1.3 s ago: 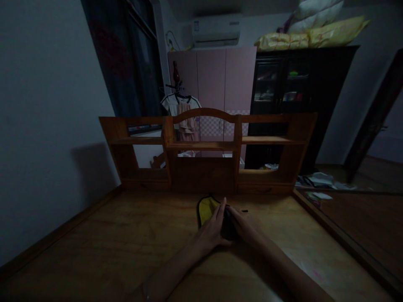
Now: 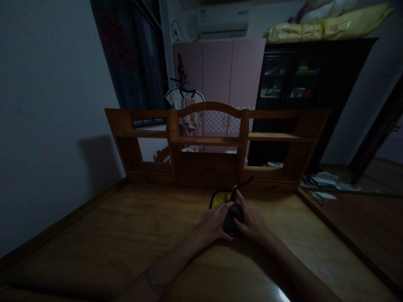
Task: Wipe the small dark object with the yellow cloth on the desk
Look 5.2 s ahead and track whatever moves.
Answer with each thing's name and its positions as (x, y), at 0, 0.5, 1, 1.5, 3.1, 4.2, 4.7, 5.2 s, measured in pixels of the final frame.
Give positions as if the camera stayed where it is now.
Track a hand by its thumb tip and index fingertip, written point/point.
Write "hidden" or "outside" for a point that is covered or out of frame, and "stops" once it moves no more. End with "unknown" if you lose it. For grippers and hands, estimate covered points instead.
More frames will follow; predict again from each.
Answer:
small dark glass jar: (231, 222) (232, 221) (231, 218) (230, 220) (235, 220) (234, 221) (233, 218) (229, 213)
yellow and grey cloth: (225, 202) (228, 201) (227, 198) (224, 201) (220, 204) (225, 206) (235, 225) (230, 231)
left hand: (238, 244)/(236, 204) (240, 243)/(228, 200) (241, 237)/(229, 208) (241, 241)/(228, 209) (242, 238)/(244, 210) (246, 240)/(237, 201) (242, 231)/(231, 198) (240, 225)/(227, 194)
right hand: (237, 219)/(240, 192) (237, 218)/(239, 191) (236, 213)/(232, 206) (238, 217)/(234, 212) (239, 211)/(233, 209) (236, 217)/(231, 204) (234, 215)/(230, 201) (243, 197)/(226, 204)

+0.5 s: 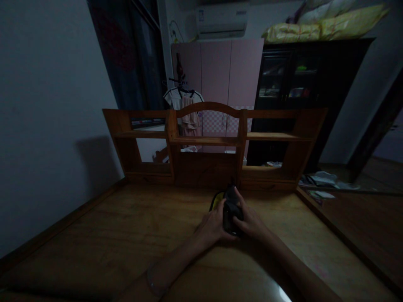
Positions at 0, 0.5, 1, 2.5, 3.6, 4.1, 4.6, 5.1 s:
small dark glass jar: (231, 221) (230, 218) (228, 220) (234, 220) (233, 221) (232, 218) (228, 213) (229, 215)
yellow and grey cloth: (227, 200) (226, 198) (223, 201) (219, 204) (224, 206) (234, 225) (229, 231) (230, 233)
left hand: (239, 243)/(227, 199) (239, 237)/(228, 207) (240, 241)/(227, 209) (241, 238)/(243, 210) (245, 240)/(236, 201) (241, 231)/(230, 198) (239, 225)/(226, 194) (240, 228)/(228, 196)
right hand: (236, 218)/(238, 190) (235, 213)/(231, 206) (237, 217)/(233, 212) (238, 211)/(232, 209) (235, 217)/(229, 204) (232, 215)/(229, 201) (241, 197)/(225, 204) (236, 203)/(229, 202)

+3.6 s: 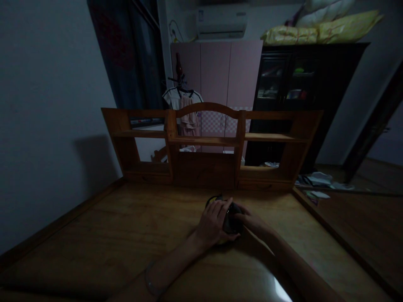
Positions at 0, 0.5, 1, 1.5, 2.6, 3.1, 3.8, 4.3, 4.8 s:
small dark glass jar: (230, 220) (229, 217) (226, 212) (227, 214) stops
yellow and grey cloth: (222, 205) (231, 224) (227, 229) (228, 231) (225, 231) (229, 231) (233, 232) (227, 236) (226, 236)
left hand: (242, 238)/(233, 200) (238, 229)/(228, 197) (236, 224)/(224, 193) (237, 226)/(225, 195) (235, 228)/(230, 200) (237, 233)/(235, 201) (232, 230)/(233, 199) stops
right hand: (233, 215)/(227, 203) (230, 214)/(227, 200) (239, 196)/(223, 203) (233, 202)/(227, 201) (232, 214)/(228, 200) (236, 208)/(230, 203) (235, 210)/(232, 202) (230, 213)/(226, 205) (233, 211)/(229, 206)

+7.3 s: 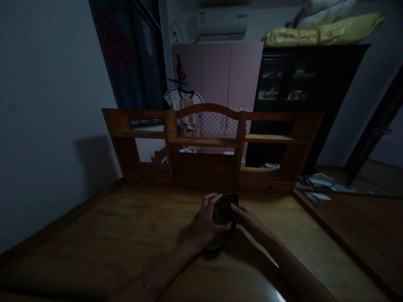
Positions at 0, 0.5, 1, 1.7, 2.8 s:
small dark glass jar: (222, 213) (221, 213) (225, 218) (225, 217) (229, 221)
yellow and grey cloth: (224, 235) (222, 242) (223, 245) (223, 246) hidden
left hand: (230, 222)/(222, 196) (232, 226)/(219, 198) (235, 234)/(225, 201) (234, 229)/(226, 201) (238, 235)/(230, 204)

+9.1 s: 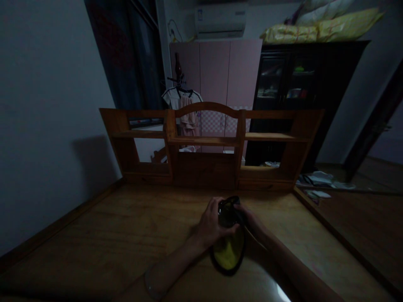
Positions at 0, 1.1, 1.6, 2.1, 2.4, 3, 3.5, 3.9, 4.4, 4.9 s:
yellow and grey cloth: (229, 245) (230, 245) (228, 246) (229, 244) (230, 243) (232, 245) (233, 244) (224, 243) (219, 246) (227, 245)
left hand: (237, 226)/(226, 201) (236, 224)/(225, 200) (235, 231)/(229, 203) (236, 229)/(229, 202) (234, 224)/(224, 199) (235, 231)/(230, 204) (235, 229)/(230, 203) (229, 225)/(224, 199) (230, 233)/(229, 203) (235, 228)/(230, 202)
right hand: (235, 206)/(230, 207) (233, 204)/(228, 204) (232, 215)/(227, 206) unknown

